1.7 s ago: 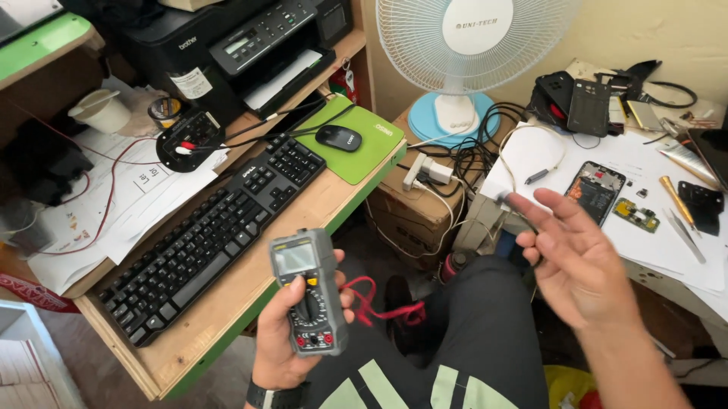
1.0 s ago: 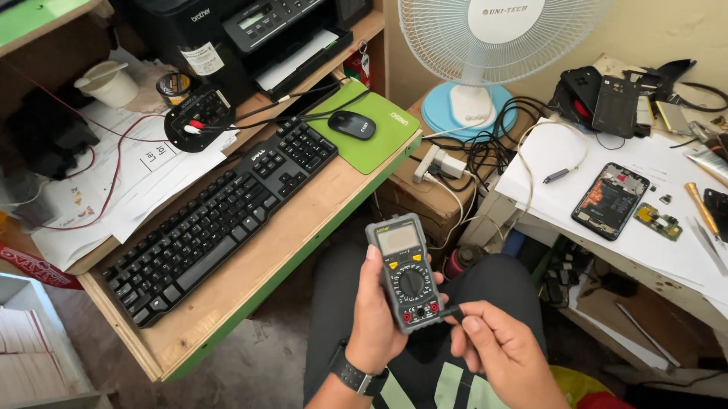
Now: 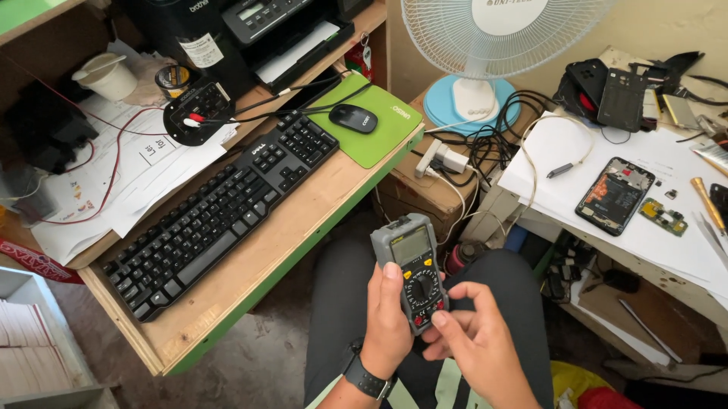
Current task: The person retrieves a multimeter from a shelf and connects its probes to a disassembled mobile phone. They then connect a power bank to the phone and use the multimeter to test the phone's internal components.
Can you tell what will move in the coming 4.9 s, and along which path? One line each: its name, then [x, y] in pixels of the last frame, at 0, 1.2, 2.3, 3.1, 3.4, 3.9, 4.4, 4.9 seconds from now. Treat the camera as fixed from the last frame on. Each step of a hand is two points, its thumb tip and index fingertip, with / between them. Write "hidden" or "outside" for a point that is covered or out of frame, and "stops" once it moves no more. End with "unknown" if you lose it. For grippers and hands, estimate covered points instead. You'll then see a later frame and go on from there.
grey digital multimeter: [412, 273] [405, 252] [435, 245] [523, 213] [534, 197] [503, 106] [584, 166] [589, 161]
red test lead with probe: hidden [434, 323] [468, 329] [525, 320] [550, 292] [508, 253] [528, 251] [549, 250]
black test lead with probe: [438, 326] [394, 321] [450, 309] hidden hidden [495, 265] [513, 272] [531, 280]
left hand: [392, 264]/[424, 259] [375, 212]/[449, 233] [413, 218]/[457, 227] [541, 216]/[538, 216] [549, 188]/[549, 191] [519, 83]/[519, 100] [616, 137]/[586, 152] [624, 135]/[580, 151]
right hand: [438, 313]/[447, 299] [453, 315]/[447, 279] [481, 299]/[482, 281] [540, 273]/[550, 259] [572, 265]/[525, 240] [482, 387]/[462, 380] unknown

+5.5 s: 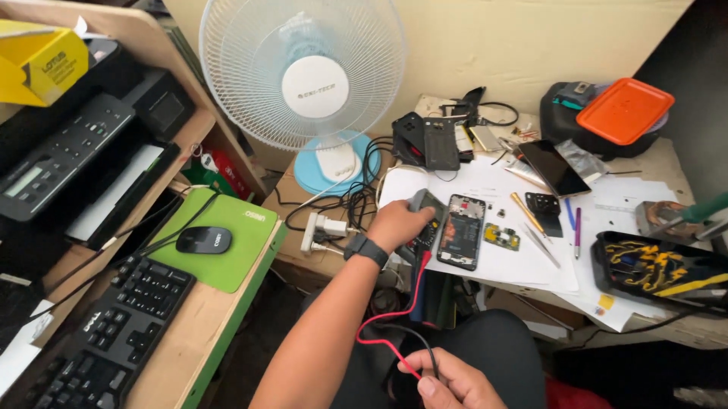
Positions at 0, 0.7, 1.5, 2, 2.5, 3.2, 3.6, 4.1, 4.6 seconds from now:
red test lead with probe: [366, 329] [397, 323] [421, 262] stops
black test lead with probe: [404, 329] [440, 312] hidden hidden [413, 254] [413, 254] [413, 254] hidden hidden
bronze-edged smartphone: [554, 167] [554, 167] [554, 167] [554, 167] [554, 167] [554, 167] [554, 167] [544, 162] [550, 127]
white charging cable: [389, 173] [400, 170] [379, 243] [400, 255] [370, 254] [355, 248] [373, 231] [435, 183] [441, 179]
small grey USB adapter: hidden hidden [403, 263] [427, 269] [561, 256] [630, 263] [633, 263] [636, 264] [640, 265]
left hand: [433, 209]/[419, 221] [407, 191]/[408, 187] [394, 259]/[386, 253] [416, 257]/[418, 267] [374, 250]/[374, 251] [335, 237]/[335, 231] [369, 201]/[375, 190] [432, 184]/[436, 181] [439, 176]/[443, 172]
right hand: [419, 372]/[399, 372] [439, 358]/[433, 331] [465, 335]/[465, 307] [425, 278]/[423, 264] [564, 267]/[568, 256] [646, 277]/[637, 265] [643, 248]/[630, 235] [529, 181]/[559, 158] [540, 139]/[563, 119]

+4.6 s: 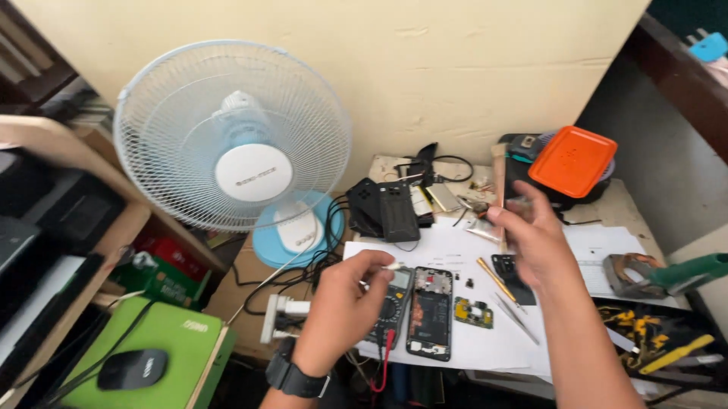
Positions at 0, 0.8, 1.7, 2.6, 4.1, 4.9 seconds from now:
red test lead with probe: [384, 366] [384, 366] [384, 366] [384, 366] [384, 366] [390, 394]
bronze-edged smartphone: [500, 195] [367, 267] [318, 299] [156, 323] [139, 364] [139, 364]
white charging cable: [394, 267] [341, 312] [305, 356] [260, 371] [219, 351] [240, 361]
black wireless mouse: [132, 369] [132, 369] [132, 369] [128, 360] [125, 323] [125, 323]
left hand: [389, 272]/[393, 263] [329, 326]/[334, 327] [286, 379]/[289, 376] [165, 392]/[155, 365] outside outside
right hand: [492, 210]/[512, 183] [351, 267]/[357, 271] [299, 323]/[317, 295] [142, 374]/[173, 296] [181, 390]/[180, 357] outside

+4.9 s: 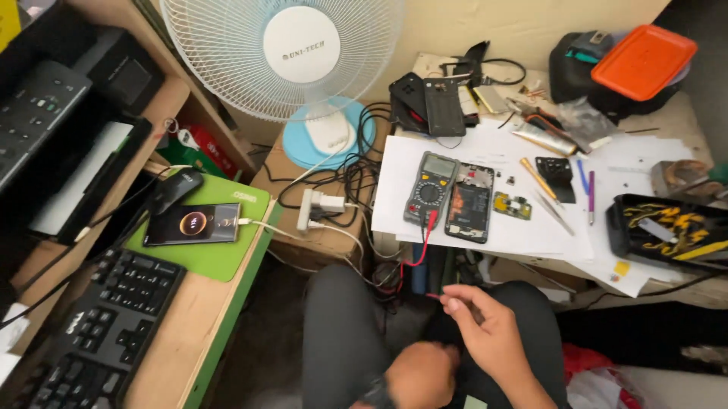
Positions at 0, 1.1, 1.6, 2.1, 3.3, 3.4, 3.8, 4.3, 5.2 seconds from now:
red test lead with probe: [423, 267] [408, 181] [431, 214] [421, 262] [431, 225] stops
left hand: [448, 370]/[447, 367] [412, 346]/[410, 343] [443, 318]/[440, 312] [478, 328]/[482, 323] [402, 236]/[392, 206] [401, 235]/[392, 205] [402, 236]/[392, 206] [433, 227]/[399, 198] [441, 229]/[404, 204]
right hand: [453, 302]/[444, 293] [346, 250]/[333, 247] [417, 268]/[406, 261] [443, 261]/[432, 252] [504, 225]/[500, 218] [502, 225]/[499, 217] [502, 225]/[499, 218] [491, 222]/[485, 215] [428, 200]/[423, 196]

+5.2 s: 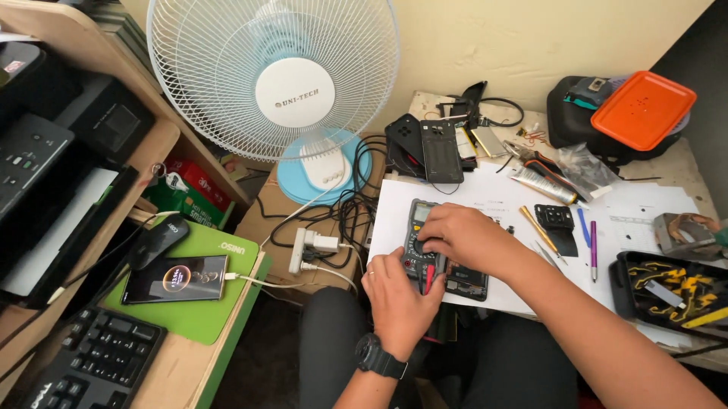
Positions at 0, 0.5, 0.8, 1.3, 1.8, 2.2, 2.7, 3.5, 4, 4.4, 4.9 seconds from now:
red test lead with probe: [429, 278] [429, 278] [429, 278] [429, 278] [429, 278] [420, 307] [431, 353] [475, 299] [426, 335] [526, 404] [516, 283]
black test lead with probe: [420, 283] [420, 283] [420, 283] [420, 283] [420, 283] [416, 292] [437, 365] [482, 294] [468, 334] [580, 372] [536, 274]
left hand: [441, 278]/[402, 251] [441, 277]/[401, 252] [439, 276]/[401, 252] [440, 277]/[402, 252] [428, 296]/[389, 261] [429, 325]/[418, 305] [429, 344]/[452, 346] [525, 404]/outside outside outside [484, 335]/[465, 350]
right hand: [427, 246]/[421, 242] [424, 246]/[422, 247] [422, 246]/[423, 247] [433, 243]/[420, 249] [451, 270]/[442, 245] [438, 353]/[434, 335] [446, 379]/[432, 375] [493, 354]/[489, 300] [491, 383]/[478, 393] [577, 331]/[531, 312] [527, 272]/[516, 257]

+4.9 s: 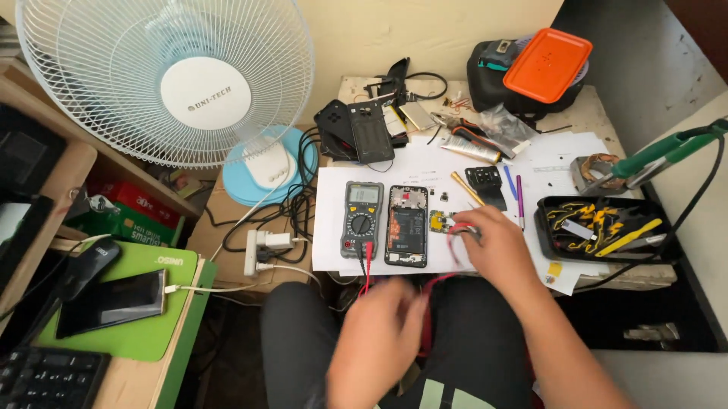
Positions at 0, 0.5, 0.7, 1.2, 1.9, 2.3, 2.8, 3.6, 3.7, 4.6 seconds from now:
red test lead with probe: [453, 244] [449, 236] [492, 237] [511, 244] [541, 348] outside [535, 398] [515, 382] [512, 374] [562, 347]
black test lead with probe: [469, 233] [466, 226] [504, 239] [535, 258] [599, 390] outside outside outside outside [568, 398]
disassembled phone: [406, 226] [409, 208] [407, 208] [424, 214] [419, 300] [488, 405] [469, 408] outside [457, 402] [450, 405]
left hand: [423, 297]/[408, 315] [428, 240]/[405, 209] [428, 238]/[401, 204] [448, 235]/[391, 202] [425, 311]/[398, 266] outside [483, 406]/[488, 384] [471, 408]/[476, 381] [468, 399]/[476, 371] [451, 396]/[452, 382]
right hand: [466, 233]/[455, 221] [472, 234]/[466, 214] [497, 223]/[483, 210] [565, 217]/[513, 214] [570, 334]/[519, 333] outside outside/[564, 331] [498, 389]/[494, 379] [501, 383]/[496, 363] [542, 344]/[537, 336]

